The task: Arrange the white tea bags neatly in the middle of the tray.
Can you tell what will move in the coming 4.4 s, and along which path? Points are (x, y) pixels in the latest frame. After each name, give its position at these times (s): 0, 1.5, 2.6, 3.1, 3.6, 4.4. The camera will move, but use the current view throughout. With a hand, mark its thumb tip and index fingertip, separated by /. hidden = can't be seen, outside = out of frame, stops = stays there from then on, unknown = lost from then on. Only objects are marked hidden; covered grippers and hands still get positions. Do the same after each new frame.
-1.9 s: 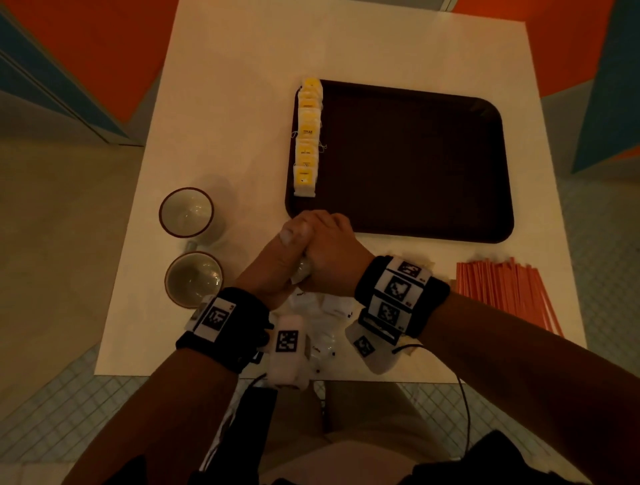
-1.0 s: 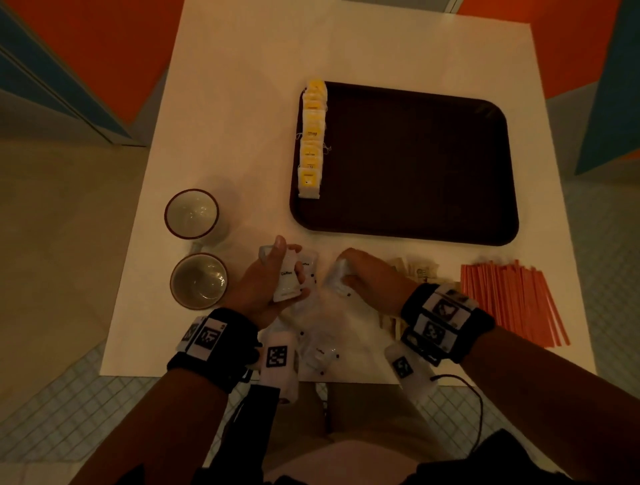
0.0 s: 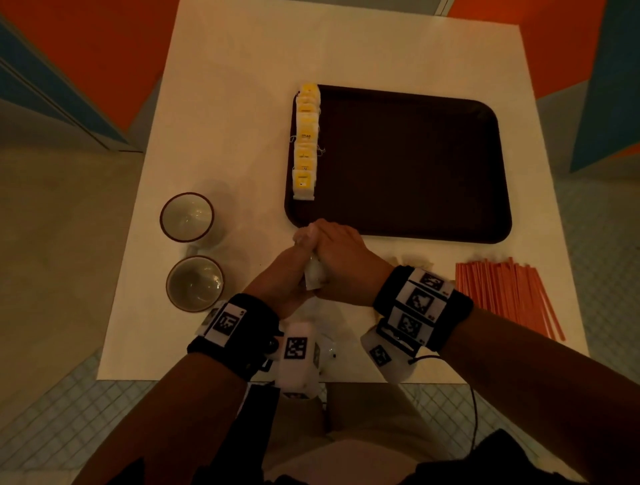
stack of white tea bags: (314, 272) (259, 259) (289, 245) (255, 239) (276, 248) (309, 196)
white tea bag: hidden (339, 240) (315, 258) hidden hidden hidden
white tea bag: hidden (305, 266) hidden (303, 266) (318, 250) (356, 123)
left hand: (312, 227)/(338, 234) (277, 251)/(273, 234) (306, 236)/(304, 220) (269, 227)/(262, 216) (296, 236)/(298, 224) (306, 163)/(324, 179)
right hand: (308, 288)/(296, 236) (328, 244)/(323, 237) (318, 245)/(312, 233) (296, 285)/(306, 249) (322, 247)/(316, 216) (357, 138)/(373, 118)

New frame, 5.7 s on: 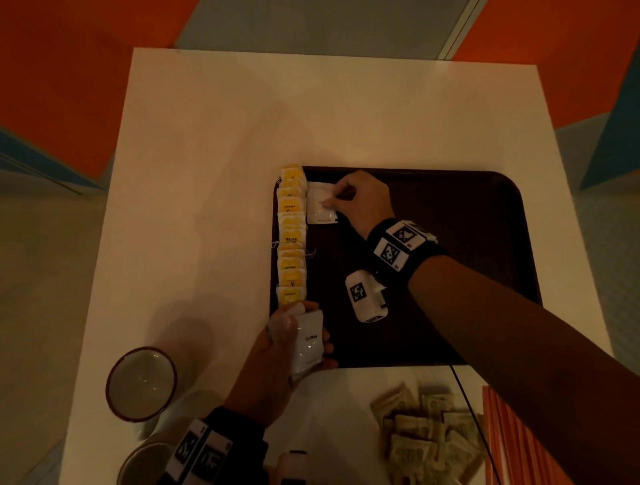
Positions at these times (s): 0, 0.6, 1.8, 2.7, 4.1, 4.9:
stack of white tea bags: (304, 340) (307, 318) (293, 333) (294, 339) stops
white tea bag: (322, 203) (317, 190) stops
white tea bag: hidden (318, 316) (329, 215) (323, 217) (331, 202) (324, 221)
left hand: (296, 329)/(320, 309) (286, 290)/(325, 284) (279, 309)/(310, 296) (281, 317)/(312, 302) stops
right hand: (325, 200)/(336, 194) (319, 317)/(314, 289) (329, 208)/(335, 198) (332, 199)/(341, 189) (325, 208)/(336, 181) (327, 218)/(342, 199)

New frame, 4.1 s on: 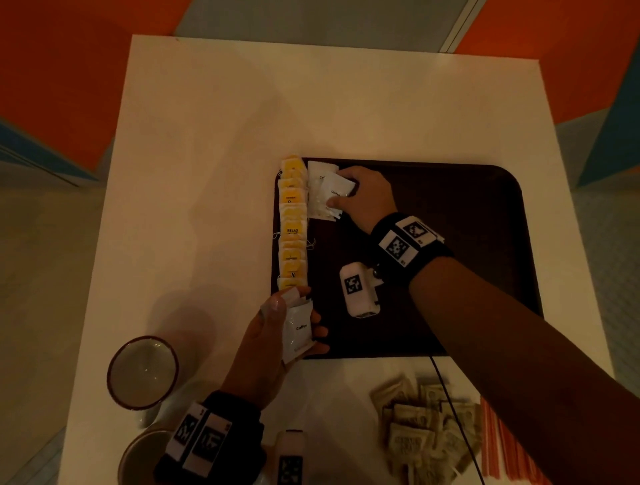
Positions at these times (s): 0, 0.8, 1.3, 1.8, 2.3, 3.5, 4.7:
stack of white tea bags: (297, 327) (297, 330) (297, 328) (295, 329) (292, 331) (281, 318) (271, 325)
white tea bag: (333, 194) (325, 214) (323, 213) (322, 215) (322, 215) (322, 215) hidden
white tea bag: hidden hidden hidden hidden hidden (295, 339) (322, 221)
left hand: (286, 305)/(315, 292) (286, 305)/(313, 293) (285, 304)/(314, 291) (285, 307)/(312, 293) (278, 311)/(307, 293) (270, 293)/(299, 284) (260, 304)/(287, 297)
right hand: (327, 200)/(338, 174) (329, 210)/(343, 192) (327, 206)/(338, 189) (323, 235)/(335, 213) (336, 202)/(337, 187) (312, 313)/(308, 305) (325, 216)/(326, 203)

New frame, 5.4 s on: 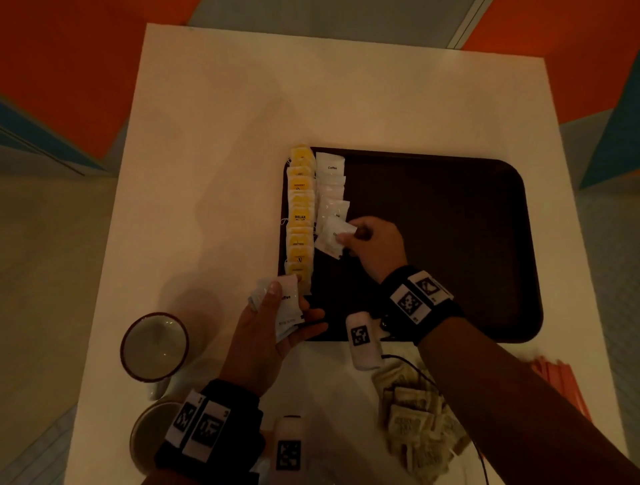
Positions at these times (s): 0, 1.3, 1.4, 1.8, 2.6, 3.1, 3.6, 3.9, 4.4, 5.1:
stack of white tea bags: (283, 305) (297, 310) (299, 313) (310, 316) (338, 247) (343, 259) (341, 271) (340, 276) (337, 274) (341, 307)
white tea bag: (334, 237) (334, 220) stops
left hand: (276, 286)/(299, 284) (258, 274)/(315, 272) (260, 273)/(317, 270) (269, 272)/(307, 251) (309, 229)/(311, 215) (309, 248)/(309, 228) (327, 241)/(322, 226) (320, 236)/(315, 233) (329, 243)/(322, 237) (334, 256)/(328, 245)
right hand: (337, 233)/(344, 225) (298, 306)/(285, 273) (299, 309)/(286, 275) (303, 320)/(300, 280) (330, 247)/(339, 228) (338, 259)/(346, 234) (346, 273)/(351, 250) (346, 279)/(348, 261) (341, 278)/(347, 260) (347, 267)/(352, 244)

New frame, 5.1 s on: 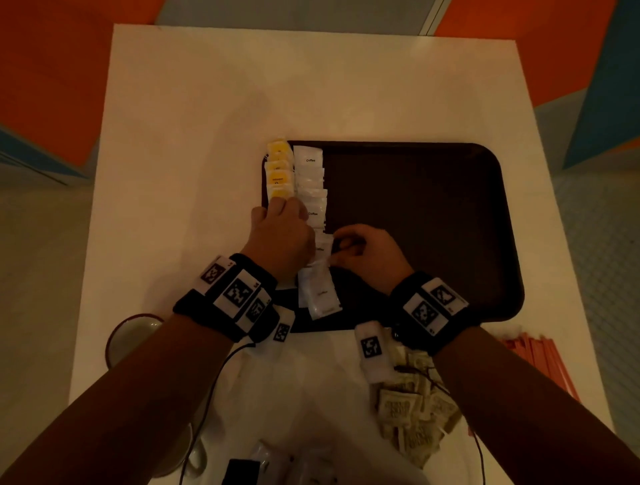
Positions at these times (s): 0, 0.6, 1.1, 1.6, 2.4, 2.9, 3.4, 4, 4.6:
stack of white tea bags: (321, 295) (321, 295) (321, 295) (330, 291) (320, 257) (314, 263) (315, 270) stops
left hand: (316, 247)/(311, 238) (299, 254)/(295, 247) (314, 272)/(307, 259) (316, 265)/(310, 261) (313, 224)/(321, 223) (311, 220)/(317, 213) unknown
right hand: (330, 258)/(333, 235) (320, 219)/(322, 219) (345, 277)/(350, 263) (322, 293)/(330, 277) (327, 259)/(330, 244) (318, 266)/(322, 244) unknown

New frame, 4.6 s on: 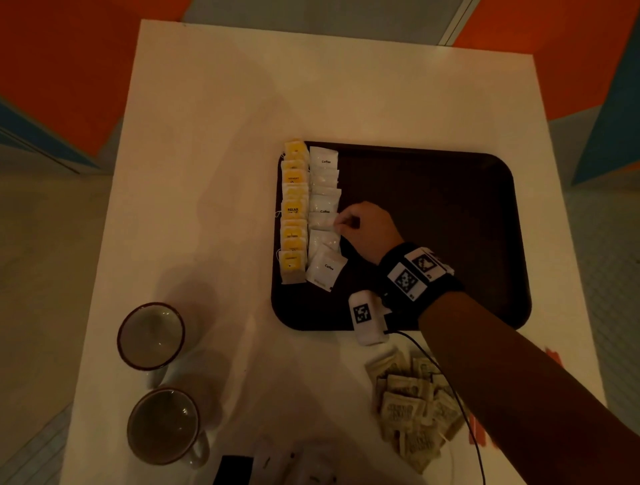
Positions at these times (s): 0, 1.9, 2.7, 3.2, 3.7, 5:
white tea bag: (270, 461) hidden (292, 413) (283, 367) (305, 364) (323, 393)
small bunch of white tea bags: (315, 463) hidden (343, 382) (345, 361) (351, 327) (330, 378)

